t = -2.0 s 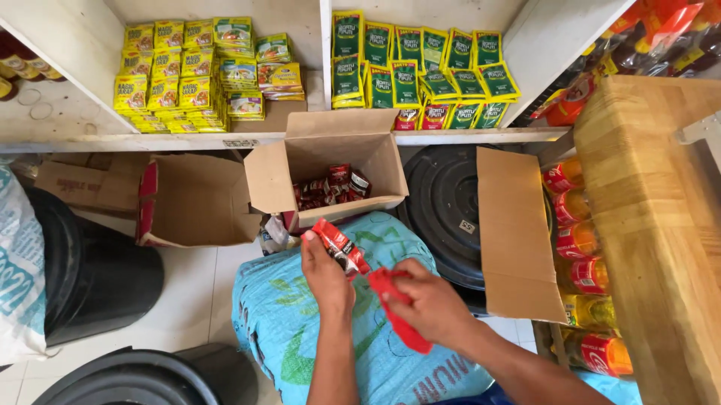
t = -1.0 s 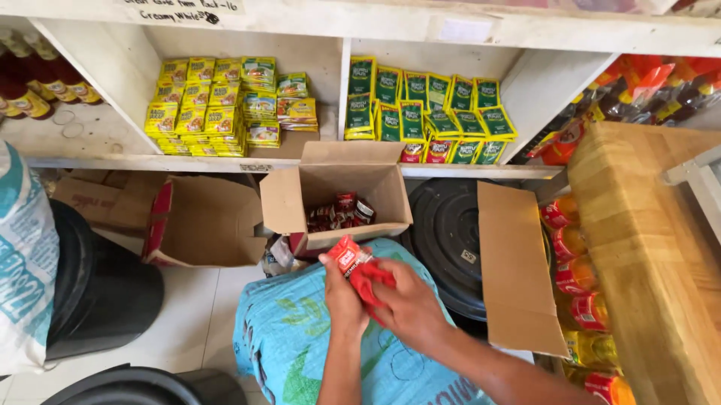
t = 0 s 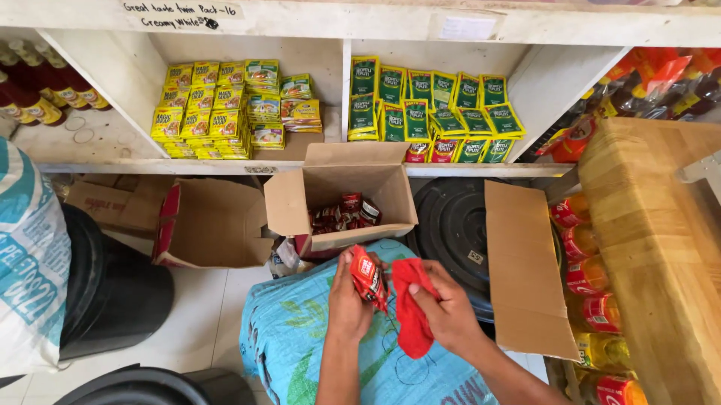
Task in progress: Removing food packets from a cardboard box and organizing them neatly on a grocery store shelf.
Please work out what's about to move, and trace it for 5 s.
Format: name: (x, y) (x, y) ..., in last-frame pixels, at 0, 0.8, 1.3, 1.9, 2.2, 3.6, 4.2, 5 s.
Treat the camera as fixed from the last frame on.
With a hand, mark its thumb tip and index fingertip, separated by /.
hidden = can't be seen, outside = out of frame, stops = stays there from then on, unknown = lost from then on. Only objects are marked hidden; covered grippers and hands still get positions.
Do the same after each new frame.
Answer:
red cleaning cloth: (412, 306) (398, 296) (399, 288) (385, 309) (381, 310) (405, 319) (397, 250) (396, 279)
small red sauce packet: (367, 277) (369, 280) (376, 290) (356, 275) (350, 274) (347, 265) (363, 257) (369, 258)
left hand: (346, 256)/(366, 250) (346, 261)/(366, 269) (356, 260)/(370, 275) (336, 262)/(355, 261) (329, 262)/(344, 264) (320, 259)/(340, 255) (367, 268)/(357, 242) (374, 271)/(374, 244)
right hand: (413, 291)/(404, 281) (404, 308)/(388, 282) (401, 297)/(383, 266) (390, 319)/(376, 293) (387, 325)/(371, 303) (404, 311)/(390, 278) (389, 265)/(384, 238) (396, 291)/(393, 266)

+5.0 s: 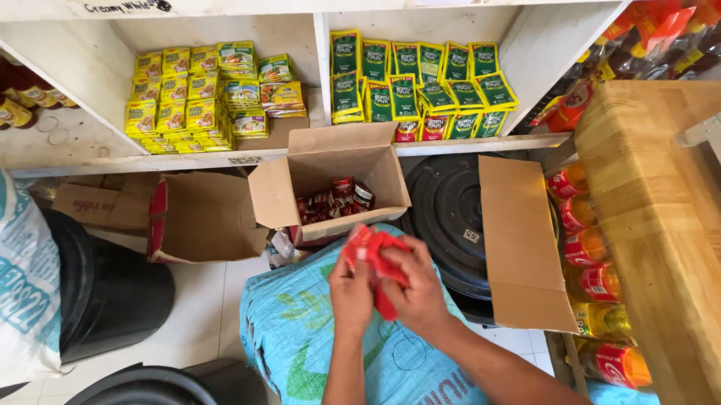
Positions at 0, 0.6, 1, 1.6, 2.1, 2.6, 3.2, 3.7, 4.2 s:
red cleaning cloth: (386, 268) (369, 264) (359, 269) (365, 260) (373, 261) (369, 299) (392, 309) (384, 293) (392, 287)
small red sauce packet: (358, 247) (348, 238) (350, 238) (359, 272) (364, 277) (336, 257) (346, 261) (359, 261) (371, 288)
left hand: (364, 260)/(362, 232) (337, 253)/(356, 227) (325, 253)/(352, 225) (334, 235)/(360, 239) (342, 251)/(369, 254) (301, 254)/(323, 227) (325, 252)/(338, 228) (339, 248)/(355, 241) (359, 250)/(370, 266)
right hand: (387, 280)/(382, 255) (367, 281)/(355, 257) (359, 286)/(346, 268) (365, 269)/(358, 251) (364, 255)/(360, 241) (365, 309)/(359, 295) (386, 292)/(375, 282) (378, 298)/(372, 269) (382, 272)/(368, 264)

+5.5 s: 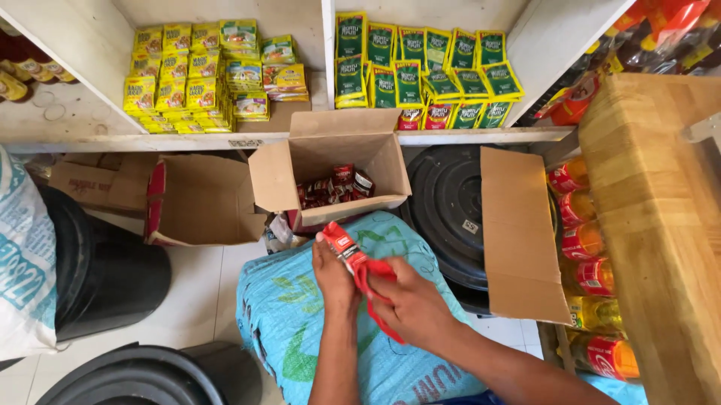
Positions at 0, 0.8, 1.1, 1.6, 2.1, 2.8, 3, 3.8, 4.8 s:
red cleaning cloth: (374, 290) (378, 266) (381, 272) (401, 295) (378, 244) (399, 267) (402, 269) (396, 253) (411, 261)
small red sauce packet: (344, 246) (360, 262) (361, 264) (340, 245) (358, 238) (354, 246) (367, 251) (355, 243) (367, 247)
left hand: (317, 239)/(337, 244) (346, 236)/(359, 242) (348, 235)/(362, 236) (317, 230)/(326, 234) (350, 240)/(367, 218) (319, 242)/(331, 211) (338, 234)/(354, 223) (325, 235)/(341, 211) (346, 234)/(357, 229)
right hand: (374, 301)/(359, 276) (364, 254)/(353, 235) (375, 262)/(370, 247) (396, 277)/(391, 257) (375, 263)/(368, 246) (392, 255)/(393, 240) (395, 255)/(394, 243) (391, 236)/(390, 225) (403, 240)/(410, 209)

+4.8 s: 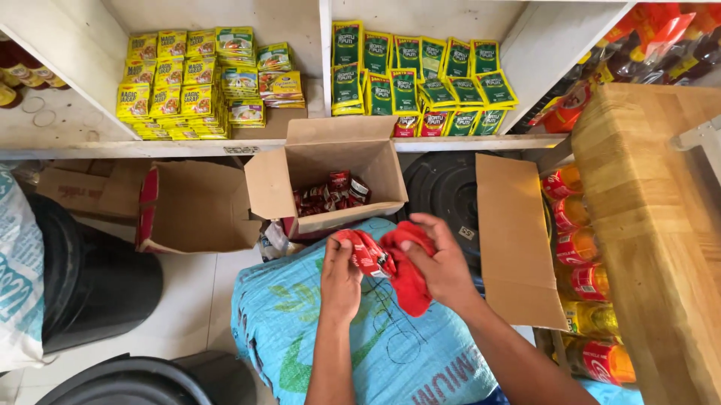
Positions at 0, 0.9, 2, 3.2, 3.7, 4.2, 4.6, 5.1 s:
red cleaning cloth: (409, 268) (392, 284) (377, 300) (383, 288) (378, 284) (383, 250) (391, 253) (378, 272)
small red sauce packet: (365, 253) (365, 263) (343, 256) (363, 260) (356, 244) (367, 243) (374, 262) (361, 241)
left hand: (344, 240)/(355, 236) (343, 240)/(355, 246) (322, 247)/(335, 249) (351, 239)/(355, 253) (334, 243)/(351, 225) (361, 244)/(387, 245) (346, 252)/(387, 236) (350, 250)/(363, 229)
right hand: (401, 247)/(408, 216) (387, 284)/(377, 261) (374, 306)/(364, 282) (381, 278)/(377, 258) (376, 291)/(365, 271) (380, 246)/(376, 228) (390, 244)/(384, 222) (373, 277)/(368, 265)

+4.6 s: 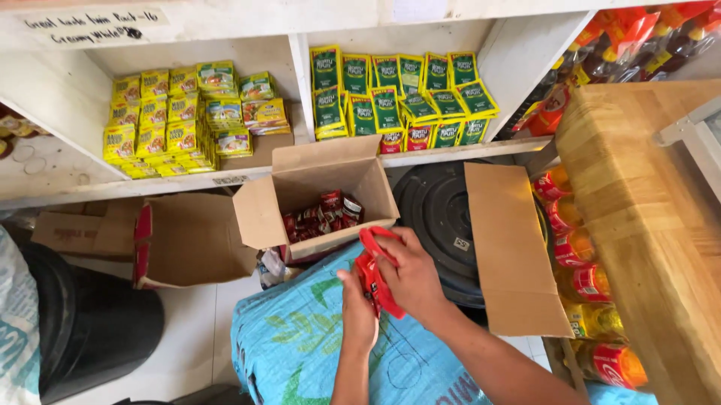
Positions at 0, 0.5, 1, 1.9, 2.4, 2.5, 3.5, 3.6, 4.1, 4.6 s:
red cleaning cloth: (383, 270) (371, 290) (379, 318) (393, 325) hidden hidden (423, 24) (434, 24) (429, 15) (423, 13)
small red sauce packet: (367, 280) (354, 259) (328, 277) (359, 276) (368, 263) (367, 247) outside outside outside outside
left hand: (338, 273)/(379, 252) (342, 269)/(355, 246) (304, 271)/(312, 247) (329, 273)/(342, 252) (324, 237)/(335, 250) (324, 230)/(334, 240) (389, 13)/outside (386, 13)/outside (381, 5)/outside (377, 4)/outside
right hand: (381, 260)/(374, 240) (366, 295)/(361, 284) (374, 313)/(367, 299) (384, 293)/(379, 291) (392, 272)/(399, 277) (394, 261)/(391, 257) outside outside outside outside

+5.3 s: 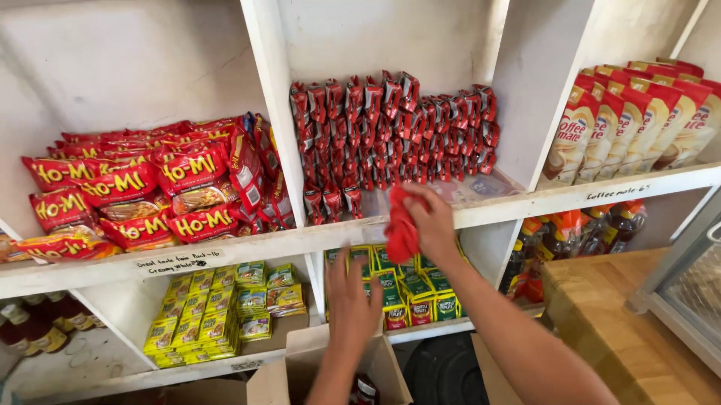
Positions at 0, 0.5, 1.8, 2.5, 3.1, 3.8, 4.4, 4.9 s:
red cleaning cloth: (400, 225) outside (393, 357) (393, 349) outside outside outside outside
small red sauce packet: (365, 389) (365, 389) (365, 357) (337, 340) outside outside outside outside
left hand: (372, 282)/(367, 265) outside (364, 392)/(367, 395) (341, 366)/(339, 358) outside outside outside outside
right hand: (403, 211)/(398, 198) outside (398, 371)/(387, 360) (399, 355)/(401, 322) outside outside outside outside

